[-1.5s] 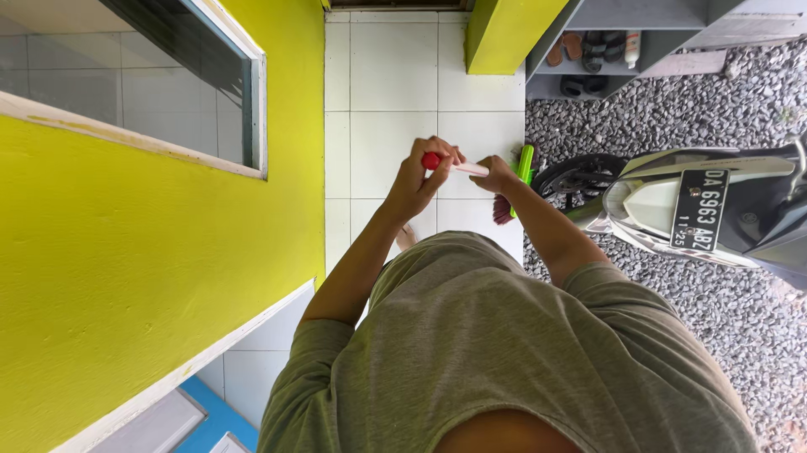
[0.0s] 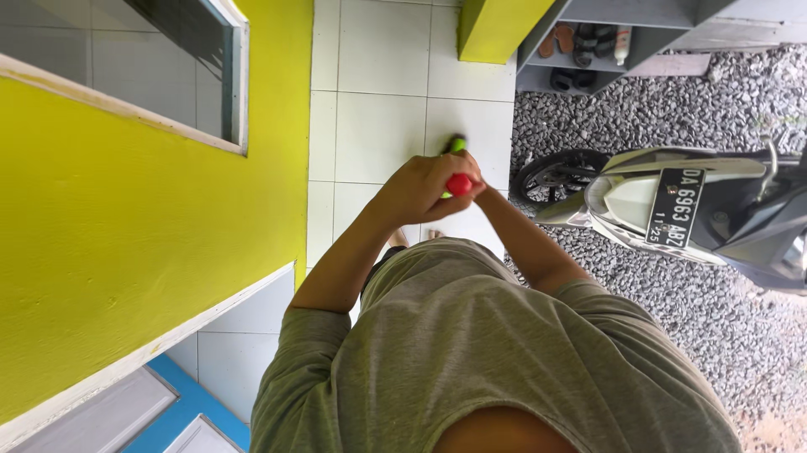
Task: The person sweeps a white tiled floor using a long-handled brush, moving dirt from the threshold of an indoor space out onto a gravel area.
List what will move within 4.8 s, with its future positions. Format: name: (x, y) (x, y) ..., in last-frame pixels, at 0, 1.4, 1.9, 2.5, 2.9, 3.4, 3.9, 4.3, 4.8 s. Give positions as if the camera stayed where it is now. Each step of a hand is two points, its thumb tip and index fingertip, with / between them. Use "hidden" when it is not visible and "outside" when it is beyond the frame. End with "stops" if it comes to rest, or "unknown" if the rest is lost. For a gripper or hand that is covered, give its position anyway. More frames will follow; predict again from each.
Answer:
long-handled broom with green head and red tip: (458, 176) (425, 210) (497, 189) (472, 188) (400, 208) (425, 190) (499, 195) (505, 210) (443, 270)
left hand: (480, 196)/(472, 175) (530, 247)/(524, 223) (512, 192)/(503, 177) (415, 179)/(407, 175) (470, 235)/(448, 237) (508, 222)/(491, 202) (503, 202)/(495, 190) (500, 230)/(493, 223) (470, 377)/(458, 376)
right hand: (435, 177)/(435, 166) (416, 219)/(415, 203) (473, 195)/(480, 174) (460, 188)/(463, 182) (367, 210)/(372, 204) (413, 191)/(414, 184) (477, 193)/(484, 191) (486, 205)/(486, 198) (420, 247)/(429, 243)

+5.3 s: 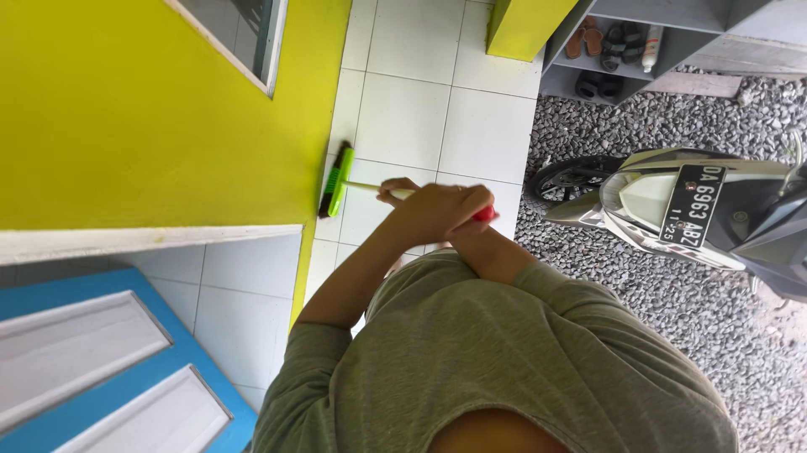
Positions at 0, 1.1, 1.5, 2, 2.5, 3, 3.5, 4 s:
long-handled broom with green head and red tip: (401, 194) (467, 185) (358, 211) (379, 190) (485, 185) (452, 178) (361, 165) (450, 174)
left hand: (492, 224)/(484, 208) (419, 178)/(418, 171) (343, 284)/(330, 259) (454, 234)/(441, 211) (468, 182)/(463, 170) (390, 154)/(386, 144) (461, 195)/(434, 190) (467, 168)/(448, 152)
right hand: (413, 186)/(386, 191) (461, 191)/(463, 186) (343, 212)/(363, 207) (388, 204)/(395, 192) (471, 191)/(475, 180) (445, 190)/(451, 182) (366, 183)/(382, 182) (425, 168)/(431, 153)

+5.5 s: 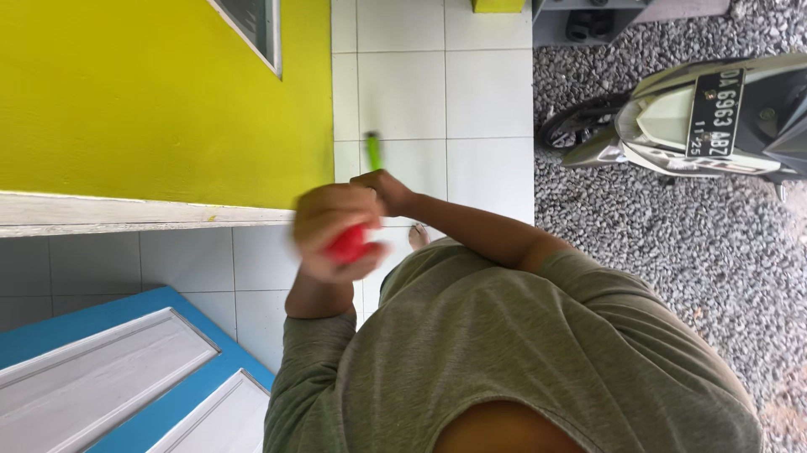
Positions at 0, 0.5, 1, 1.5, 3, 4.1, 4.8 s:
long-handled broom with green head and red tip: (369, 191) (441, 170) (512, 165) (465, 172) (504, 183) (506, 195) (528, 231)
left hand: (390, 244)/(367, 214) (502, 193)/(485, 172) (509, 160)/(500, 148) (411, 165)/(395, 152) (479, 200)/(477, 189) (572, 230)/(566, 214) (524, 277)/(522, 273)
right hand: (354, 206)/(361, 200) (413, 189)/(415, 181) (494, 173)/(494, 166) (447, 173)/(455, 171) (488, 185)/(490, 182) (473, 206)/(475, 203) (496, 225)/(504, 221)

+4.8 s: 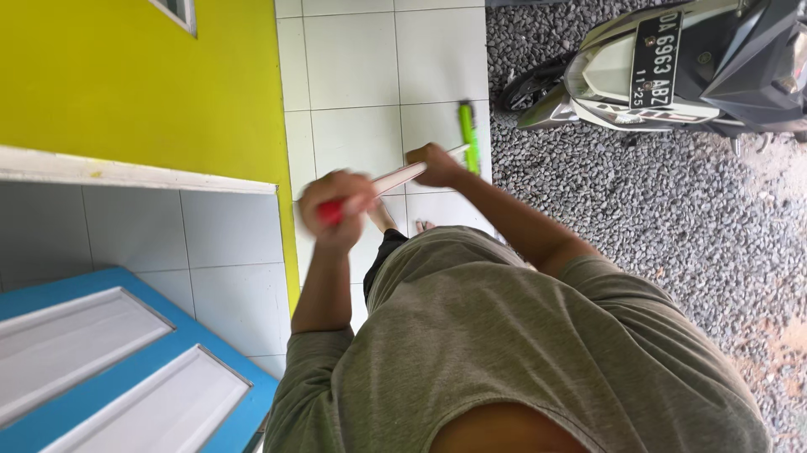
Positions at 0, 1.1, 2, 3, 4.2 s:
long-handled broom with green head and red tip: (415, 170) (400, 231) (331, 299) (398, 245) (277, 292)
left hand: (358, 197)/(363, 196) (431, 274)/(419, 265) outside (367, 296)/(358, 281) (359, 338)/(344, 321)
right hand: (409, 175)/(416, 170) (396, 228)/(394, 228) (339, 273)/(348, 268) (400, 232)/(407, 225) (317, 271)/(303, 278)

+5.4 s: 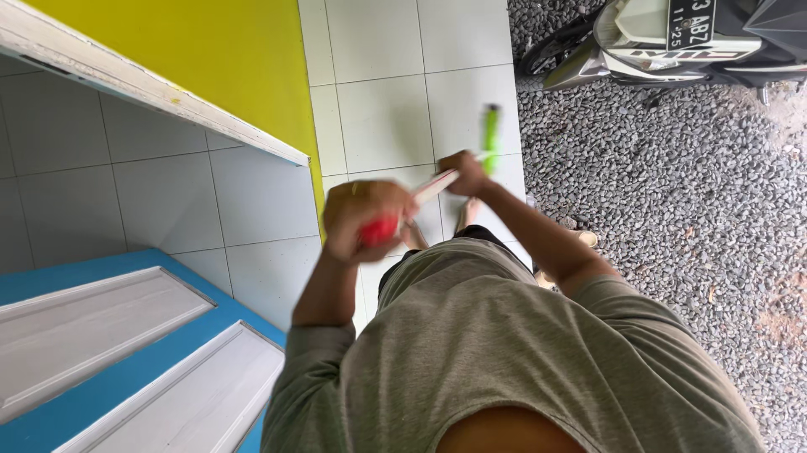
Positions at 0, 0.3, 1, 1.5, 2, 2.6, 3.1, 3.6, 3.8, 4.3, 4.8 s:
long-handled broom with green head and red tip: (448, 177) (379, 227) (460, 210) (509, 222) (453, 325) (480, 272) (535, 253) (496, 349) (452, 371) (429, 317) (487, 283)
left hand: (417, 237)/(402, 209) (457, 355)/(443, 329) (510, 266)/(506, 241) (493, 265)/(493, 251) outside (571, 337)/(563, 314) (543, 309)/(545, 300) outside outside (526, 392)/(512, 372) (473, 335)/(473, 326)
right hand: (437, 182)/(446, 178) (355, 221)/(373, 218) (436, 213)/(435, 208) (498, 214)/(499, 211) (413, 294)/(430, 287) (460, 258)/(455, 250) (511, 232)/(512, 230) (453, 316)/(469, 303) (401, 332)/(417, 322) (419, 294)/(420, 283) (473, 260)/(473, 257)

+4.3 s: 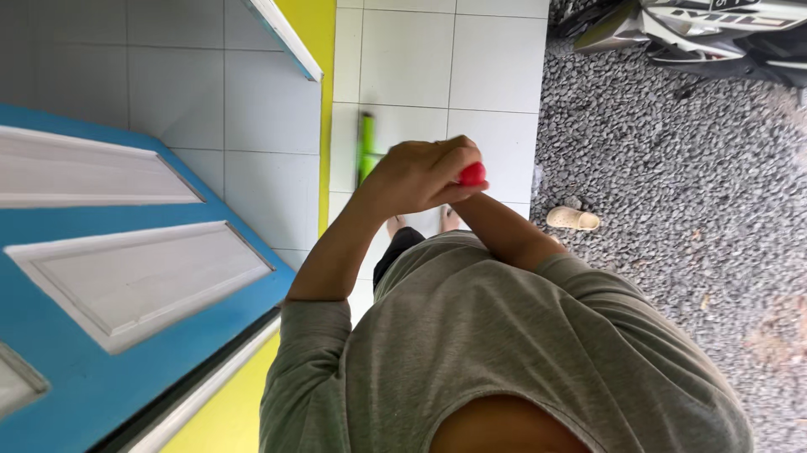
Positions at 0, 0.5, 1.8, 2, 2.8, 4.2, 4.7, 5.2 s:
long-handled broom with green head and red tip: (401, 160) (469, 158) (399, 168) (428, 173) (426, 175) (450, 215) (412, 256) (356, 270)
left hand: (479, 192)/(469, 164) (438, 150)/(441, 141) (416, 219)/(411, 186) (417, 201)/(414, 175) (342, 209)/(344, 189) (406, 239)/(405, 226) (319, 338)/(324, 296) (459, 339)/(438, 308)
right hand: (400, 170)/(403, 162) (462, 164)/(463, 162) (392, 187)/(393, 182) (423, 180)/(424, 173) (436, 180)/(442, 177) (454, 209)/(455, 208) (416, 235)/(420, 234) (369, 263)/(372, 257)

